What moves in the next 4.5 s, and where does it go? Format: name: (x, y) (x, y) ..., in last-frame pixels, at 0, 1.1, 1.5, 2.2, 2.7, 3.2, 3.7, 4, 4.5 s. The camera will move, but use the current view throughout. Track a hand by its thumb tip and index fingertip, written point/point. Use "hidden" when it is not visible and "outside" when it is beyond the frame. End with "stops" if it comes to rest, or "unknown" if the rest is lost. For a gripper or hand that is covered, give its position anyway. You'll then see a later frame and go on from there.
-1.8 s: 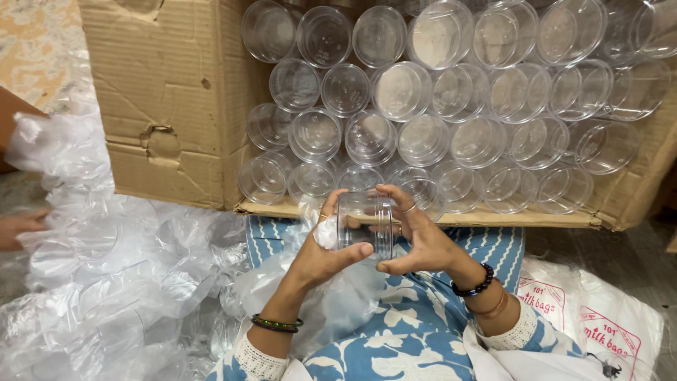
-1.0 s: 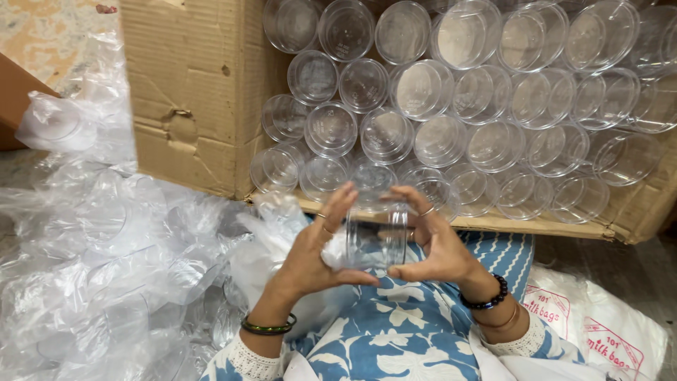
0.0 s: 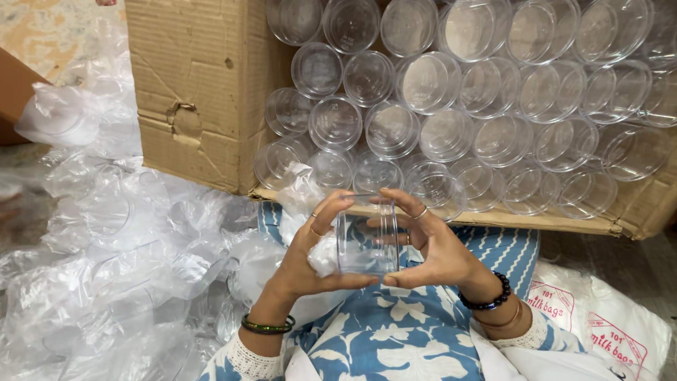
clear plastic jar: (367, 235) (356, 218) (341, 226) (318, 244) (364, 82) (308, 127) stops
bunch of clear plastic bags: (291, 238) (287, 264) (282, 274) (289, 266) (294, 262) (329, 213) (341, 219) (356, 228) (336, 244)
left hand: (369, 283)/(348, 201) (370, 257)/(342, 188) (365, 267)/(334, 198) (327, 277)/(302, 222) (313, 201)/(285, 170) (314, 138)/(321, 128) (349, 168)/(340, 166) (360, 157)/(350, 174) (347, 186)/(350, 190)
right hand: (389, 284)/(383, 192) (381, 252)/(373, 181) (364, 249)/(357, 192) (313, 244)/(319, 224) (374, 116)/(386, 73) (366, 167)/(363, 133) (386, 162)/(382, 158) (394, 160)/(390, 163) (415, 152)/(413, 158)

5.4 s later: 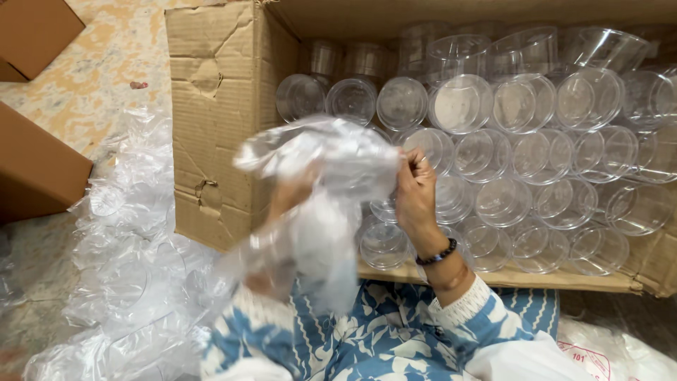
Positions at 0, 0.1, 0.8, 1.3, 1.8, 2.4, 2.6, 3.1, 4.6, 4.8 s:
bunch of clear plastic bags: (323, 249) (322, 262) (153, 348) (300, 304) (316, 309) (328, 313) (324, 321) (305, 356) stops
clear plastic bag: (317, 153) (297, 187) hidden hidden hidden hidden hidden hidden hidden hidden
clear plastic bag: hidden hidden hidden hidden hidden hidden hidden (338, 301) (264, 281) (247, 301)
left hand: (335, 181)/(344, 178) (334, 195)/(344, 193) (128, 317)/(126, 321) (297, 265)/(288, 233) (317, 250)/(307, 259) (331, 271)/(320, 270) (327, 258)/(323, 258) (307, 294)/(315, 290) (286, 284)/(296, 288) (291, 278)/(300, 282)
right hand: (396, 158)/(394, 163) (390, 173)/(387, 173) (329, 232)/(334, 229) (322, 255)/(316, 251) (346, 246)/(343, 246) (351, 246)/(350, 253) (350, 246)/(348, 254) (365, 242)/(364, 254) (383, 229)/(356, 237) (355, 256)/(346, 257)

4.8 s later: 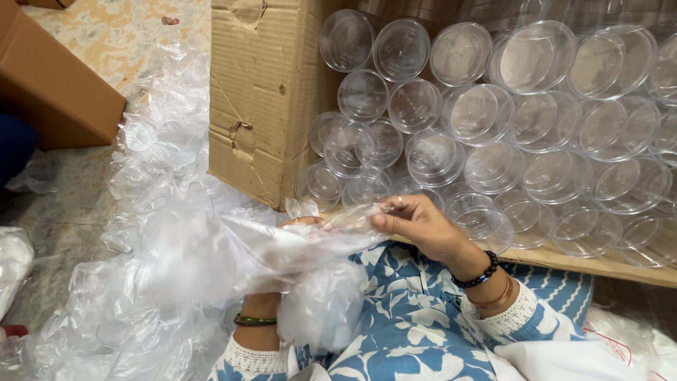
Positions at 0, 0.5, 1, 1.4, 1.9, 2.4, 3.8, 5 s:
bunch of clear plastic bags: (323, 305) (357, 301) (315, 232) (334, 236) (337, 248) (310, 319) (253, 371) (260, 351)
clear plastic bag: (270, 249) (378, 285) (367, 179) (360, 151) (314, 160) (297, 266) hidden hidden
left hand: (313, 232)/(321, 236) (333, 228)/(338, 231) (322, 130)/(324, 130) (328, 132)/(336, 141) (317, 172)/(330, 179) (274, 281)/(292, 281) (320, 296)/(317, 312) (287, 318)/(282, 319)
right hand: (381, 218)/(370, 217) (392, 206)/(386, 211) (384, 151)/(382, 149) (379, 155)/(377, 164) (382, 175)/(383, 174) (334, 244)/(331, 257) (283, 264)/(281, 199) (264, 277)/(259, 246)

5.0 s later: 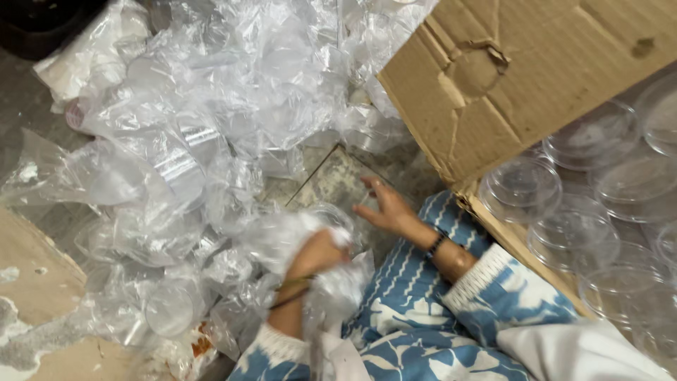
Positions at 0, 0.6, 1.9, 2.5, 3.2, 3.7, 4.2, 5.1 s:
clear plastic jar: outside outside outside outside (645, 215) hidden hidden hidden
clear plastic jar: outside outside outside outside outside outside outside (667, 371)
bunch of clear plastic bags: (307, 259) (300, 161) (526, 317) (481, 314) (477, 234) (388, 248) (265, 144) (524, 330)
clear plastic bag: hidden hidden hidden hidden (539, 166) (421, 233) hidden hidden
left hand: (343, 248)/(337, 245) (299, 169)/(285, 169) (606, 303)/(578, 286) (505, 274)/(507, 282) (592, 174)/(588, 170) (414, 226)/(415, 227) (255, 125)/(243, 126) (590, 323)/(619, 290)
right hand: (349, 206)/(358, 171) (453, 257)/(451, 239) (617, 327)/(614, 318) (583, 316)/(569, 317) (661, 223)/(650, 227) (501, 250)/(495, 249) (564, 312)/(672, 302) (563, 319)/(562, 288)

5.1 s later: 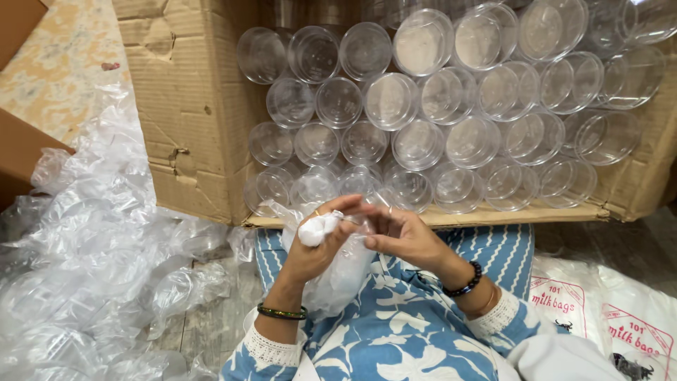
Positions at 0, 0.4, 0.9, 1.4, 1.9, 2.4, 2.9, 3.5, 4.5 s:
clear plastic jar: (372, 217) hidden hidden hidden hidden hidden hidden hidden (392, 256)
bunch of clear plastic bags: (333, 265) (343, 260) (344, 257) (357, 273) (354, 281) (362, 287) (358, 284) (355, 286) (338, 282)
left hand: (348, 227)/(355, 199) (351, 227)/(342, 225) (360, 231)/(354, 217) (369, 245)/(366, 246) (368, 246)/(361, 250) (379, 254)/(367, 259) (368, 257)/(366, 243) (372, 251)/(372, 253) (375, 250)/(370, 248)
right hand: (373, 237)/(365, 221) (388, 225)/(386, 219) (402, 222)/(403, 213) (403, 242)/(400, 237) (403, 247)/(401, 244) (402, 247)/(401, 248) (400, 246)/(394, 239) (396, 242)/(391, 248) (397, 245)/(393, 248)

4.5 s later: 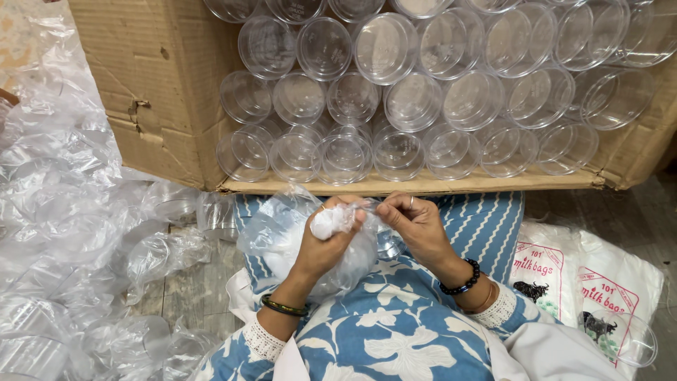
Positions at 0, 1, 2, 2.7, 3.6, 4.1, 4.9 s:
clear plastic jar: (387, 243) (387, 243) (358, 235) (253, 232) hidden hidden hidden
bunch of clear plastic bags: (323, 249) (343, 277) (310, 302) (283, 299) (289, 310) (166, 314) (257, 205)
clear plastic bag: hidden (380, 256) (313, 230) (221, 234) (286, 271) hidden hidden
left hand: (361, 216)/(356, 215) (324, 248)/(336, 238) (325, 252)/(332, 246) (258, 239)/(267, 235) (271, 256)/(287, 250) (133, 302)/(129, 309) (358, 167)/(343, 161)
right hand: (384, 211)/(380, 213) (425, 223)/(415, 201) (384, 213)/(369, 212) (296, 207)/(301, 212) (285, 224)/(286, 229) (304, 188)/(299, 165) (475, 186)/(477, 176)

